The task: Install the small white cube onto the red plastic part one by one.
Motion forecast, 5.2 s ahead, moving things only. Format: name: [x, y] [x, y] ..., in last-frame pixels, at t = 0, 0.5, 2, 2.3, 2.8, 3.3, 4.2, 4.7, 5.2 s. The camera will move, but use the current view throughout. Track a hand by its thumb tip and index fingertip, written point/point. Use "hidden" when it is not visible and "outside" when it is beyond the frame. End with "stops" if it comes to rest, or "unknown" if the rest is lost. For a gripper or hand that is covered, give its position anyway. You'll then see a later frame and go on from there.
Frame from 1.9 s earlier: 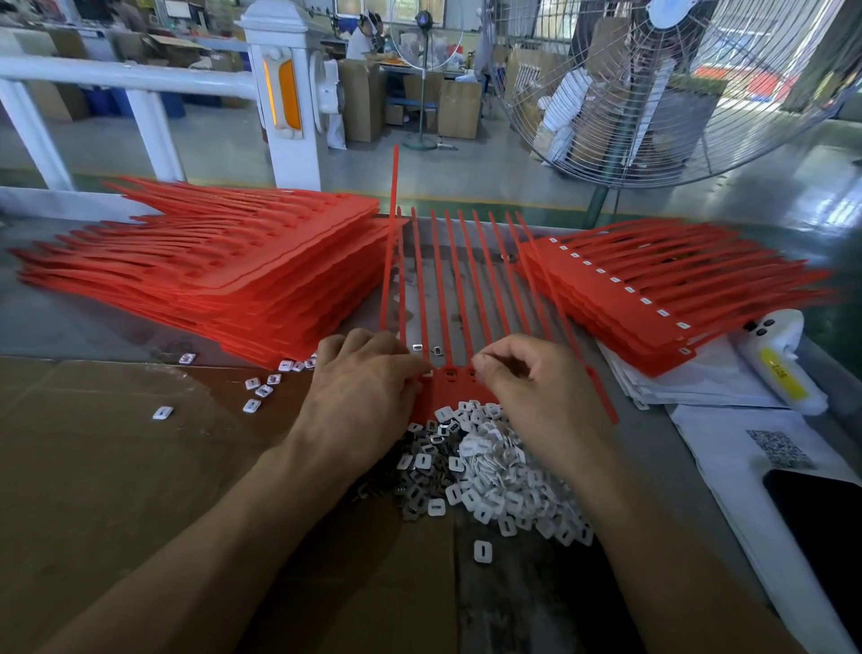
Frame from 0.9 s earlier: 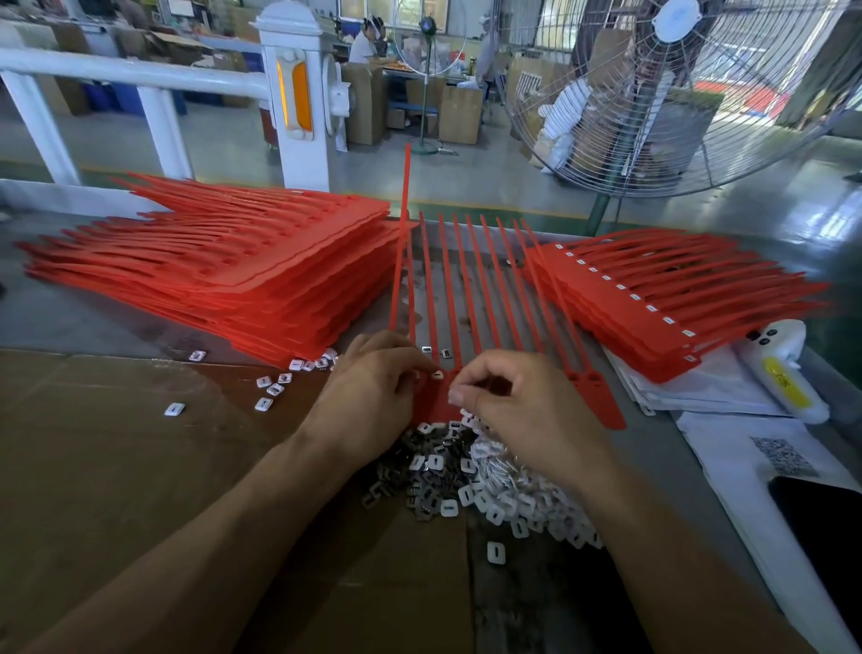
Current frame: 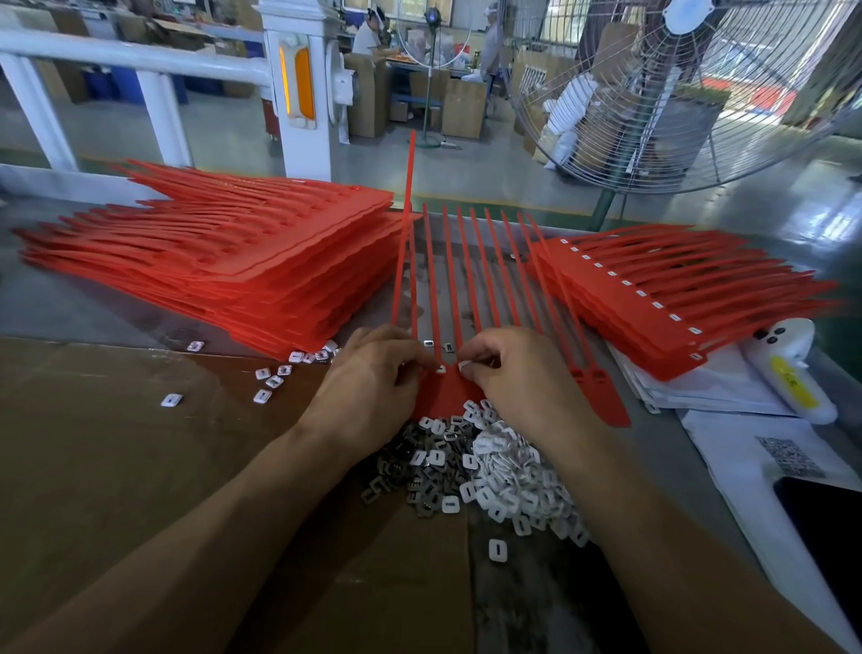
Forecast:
small white slotted insert: hidden hidden hidden [467, 413] [489, 365] stops
left hand: [415, 364]/[440, 359] [421, 365]/[441, 360] [414, 357]/[428, 343] [414, 357]/[427, 346] stops
right hand: [461, 362]/[454, 351] [487, 365]/[468, 353] [461, 398]/[468, 398] [459, 399]/[463, 403] [492, 356]/[484, 358] [490, 356]/[476, 354] [516, 374]/[475, 367] [502, 386]/[483, 379] [484, 409]/[491, 411]

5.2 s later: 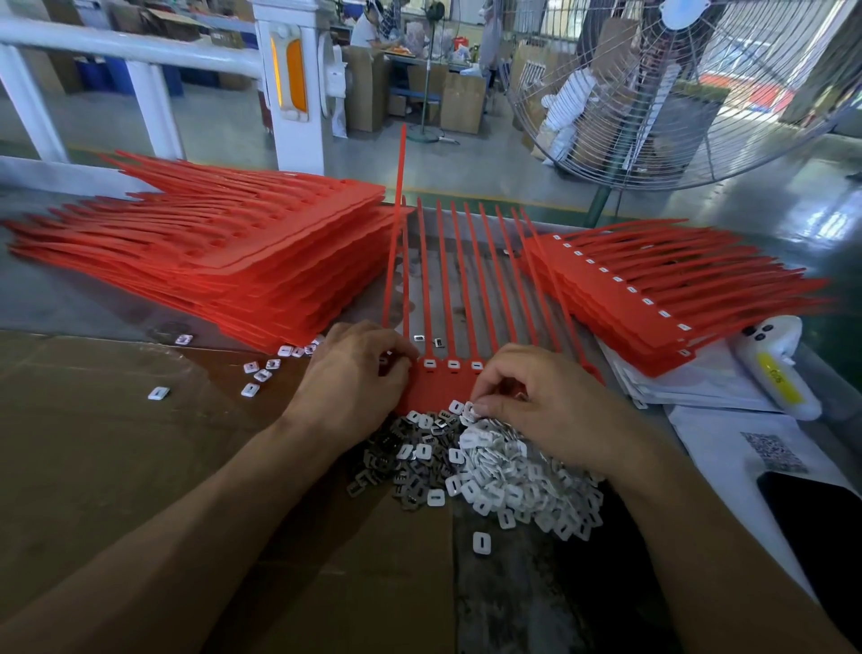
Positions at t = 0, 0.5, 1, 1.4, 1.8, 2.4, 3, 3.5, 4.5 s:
small white slotted insert: [470, 406] [508, 359] [499, 365] stops
right hand: [470, 405]/[477, 407] [510, 352]/[504, 349] [502, 352]/[491, 350] [517, 359]/[496, 353] [523, 367]/[492, 364] [503, 376]/[490, 368] [496, 388]/[491, 393] [487, 406]/[494, 403] [496, 375]/[495, 380]

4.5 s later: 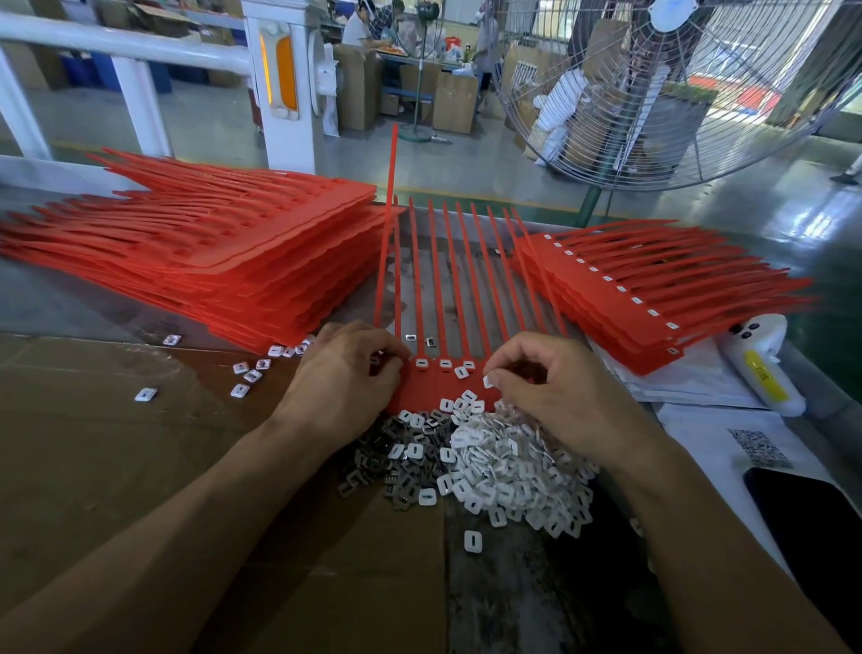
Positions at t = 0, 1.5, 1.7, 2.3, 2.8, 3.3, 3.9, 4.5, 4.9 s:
small white slotted insert: [489, 382] [521, 357] [515, 363] [514, 363] [512, 364] hidden hidden [514, 365] [514, 365]
small white slotted insert: [461, 372] [461, 372] [461, 372] [461, 372] [461, 372] [461, 372] [458, 372] [542, 358] [538, 364]
right hand: [488, 374]/[487, 378] [524, 344]/[519, 352] [517, 349]/[511, 355] [524, 356]/[514, 347] [532, 365]/[501, 359] [507, 355]/[493, 343] [452, 374]/[453, 368] [549, 342]/[543, 353] [542, 347]/[537, 358]

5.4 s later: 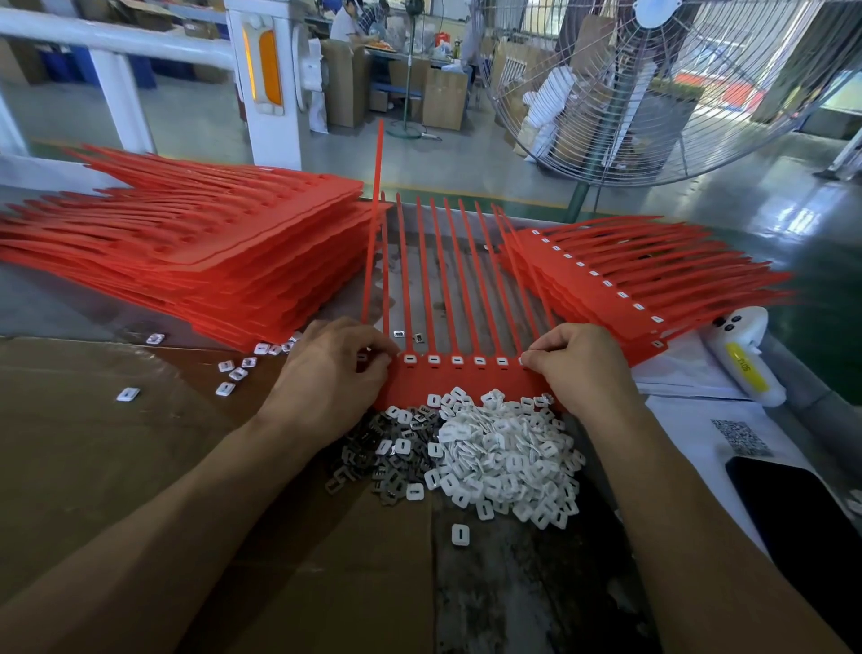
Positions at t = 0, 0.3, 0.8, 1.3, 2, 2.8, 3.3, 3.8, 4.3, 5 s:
small white slotted insert: hidden hidden hidden [521, 406] [552, 346] [545, 359] stops
small white slotted insert: hidden hidden hidden hidden [543, 401] [543, 401] [543, 401] [543, 401] [540, 403] [574, 357]
right hand: [519, 353]/[526, 356] [525, 349]/[529, 351] [519, 367]/[521, 368] [513, 405]/[522, 403] [556, 337]/[548, 342] [544, 343]/[549, 362] [568, 350]/[546, 347] [569, 370]/[545, 378] [542, 410]/[538, 396] [581, 345]/[576, 360]

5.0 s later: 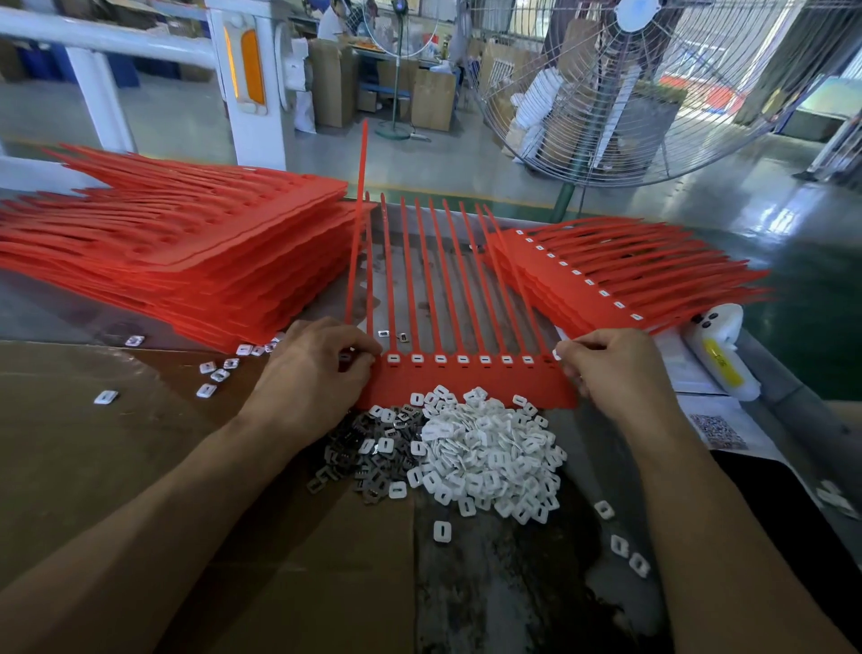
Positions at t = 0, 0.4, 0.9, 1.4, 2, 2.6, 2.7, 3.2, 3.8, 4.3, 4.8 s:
left hand: [369, 350]/[381, 343] [369, 349]/[382, 343] [369, 349]/[383, 342] [369, 349]/[381, 342] [367, 349]/[380, 342] [368, 350]/[380, 343] [368, 351]/[380, 344] [368, 349]/[382, 342] [370, 352]/[382, 346] [364, 339]/[354, 317] [355, 342]/[352, 302]
right hand: [562, 343]/[557, 358] [555, 343]/[552, 367] [547, 349]/[547, 360] [561, 357]/[540, 360] [563, 362]/[541, 369] [532, 369]/[503, 384] [531, 374]/[502, 391] [494, 379]/[454, 394] [467, 382]/[419, 391] [543, 356]/[553, 369] [535, 346]/[544, 337]

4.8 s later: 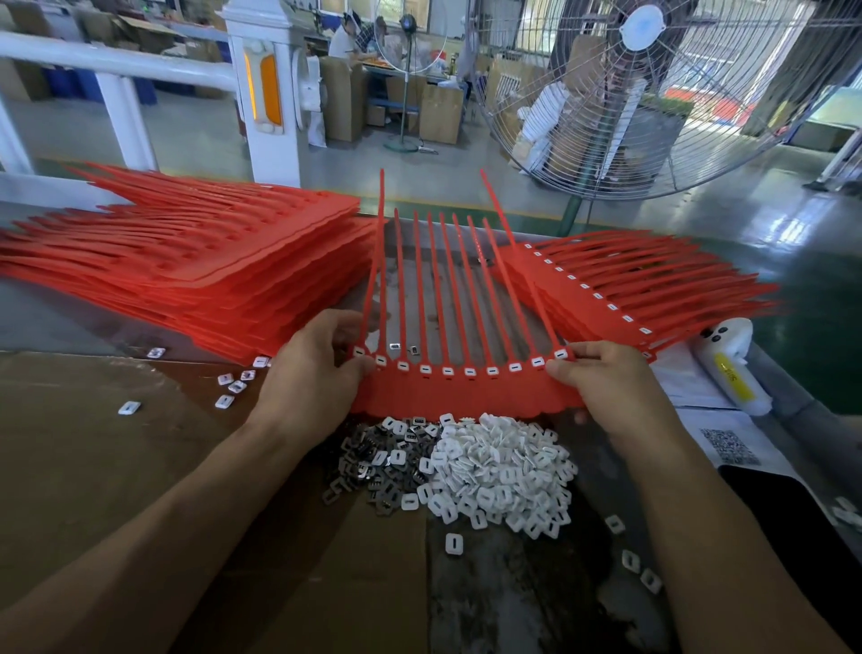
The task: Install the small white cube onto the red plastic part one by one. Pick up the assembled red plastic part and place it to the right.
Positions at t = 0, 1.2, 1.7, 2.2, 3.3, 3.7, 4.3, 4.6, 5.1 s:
red plastic seal strip: [458, 383] [538, 266] [700, 333] [532, 292] [464, 333] [488, 308] [588, 283] stops
small white slotted insert: [424, 368] [513, 238] hidden hidden [426, 317] [454, 289] hidden hidden hidden
small white slotted insert: [447, 371] [534, 251] hidden hidden [450, 319] [479, 293] hidden hidden hidden
small white slotted insert: [470, 371] [555, 261] hidden hidden [476, 321] [503, 296] hidden hidden hidden
small white slotted insert: [493, 369] [574, 274] hidden hidden [501, 323] [528, 301] hidden hidden hidden
small white slotted insert: [515, 367] [596, 285] hidden hidden [527, 324] [554, 304] hidden hidden hidden
small white slotted insert: [537, 361] [617, 297] hidden hidden [553, 324] [580, 309] hidden hidden hidden
small white slotted insert: [560, 355] [644, 303] hidden hidden [581, 322] [608, 309] [653, 323] stops
left hand: [369, 355]/[367, 316] [377, 339]/[382, 288] [382, 339]/[393, 311] [416, 327]/[433, 317] [360, 322]/[364, 299] [370, 331]/[355, 279] [382, 335]/[386, 299] [372, 329]/[386, 301] [322, 274]/[334, 259]
right hand: [546, 360]/[554, 350] [624, 303]/[626, 296] [640, 341]/[636, 341] [546, 335]/[547, 332] [535, 332]/[527, 339] [562, 315]/[554, 320] [604, 323]/[590, 309] [618, 321]/[600, 348] [509, 333]/[503, 369]

